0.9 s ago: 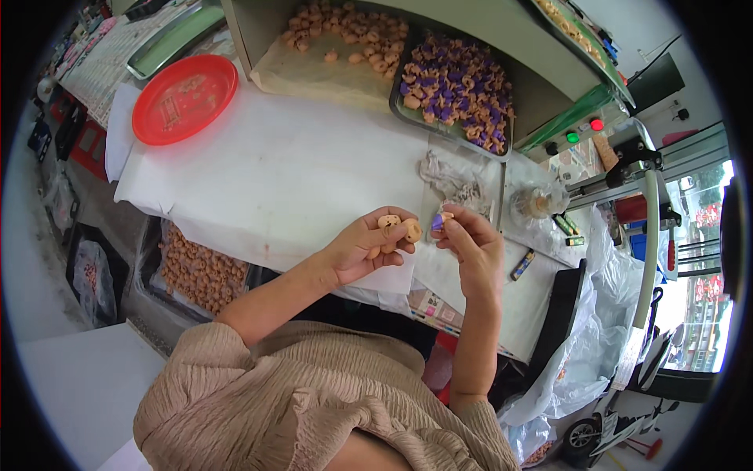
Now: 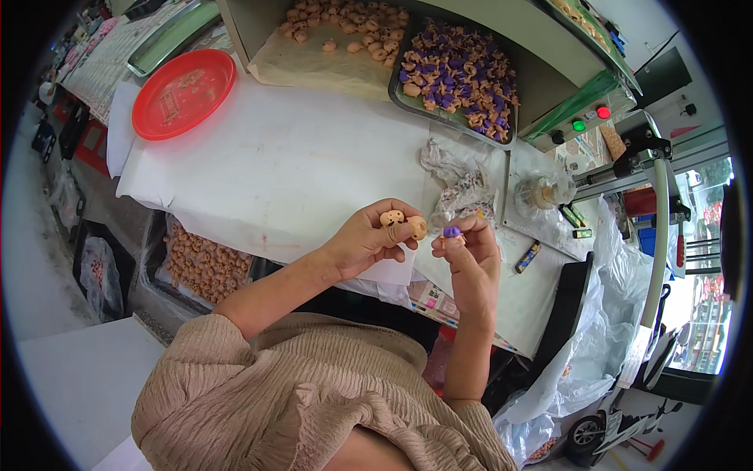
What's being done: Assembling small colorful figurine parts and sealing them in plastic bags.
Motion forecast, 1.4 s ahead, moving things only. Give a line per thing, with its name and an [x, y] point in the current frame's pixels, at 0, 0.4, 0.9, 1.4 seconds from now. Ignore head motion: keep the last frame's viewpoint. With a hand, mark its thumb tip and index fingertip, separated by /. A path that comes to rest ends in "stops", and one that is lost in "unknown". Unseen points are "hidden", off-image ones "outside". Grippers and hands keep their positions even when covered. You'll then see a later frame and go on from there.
purple and peach figurine body: [453, 234] [438, 230] [448, 233] [470, 239]
peach figurine head: [416, 226] [416, 232] [430, 236] [454, 238]
bunch of peach figurine heads: [392, 219] [391, 222] [404, 226] [420, 229]
left hand: [409, 226]/[418, 218] [409, 231]/[417, 221] [421, 233]/[429, 225] [450, 238]/[450, 227]
right hand: [451, 240]/[453, 224] [440, 236]/[444, 225] [457, 237]/[458, 234] [493, 243]/[493, 236]

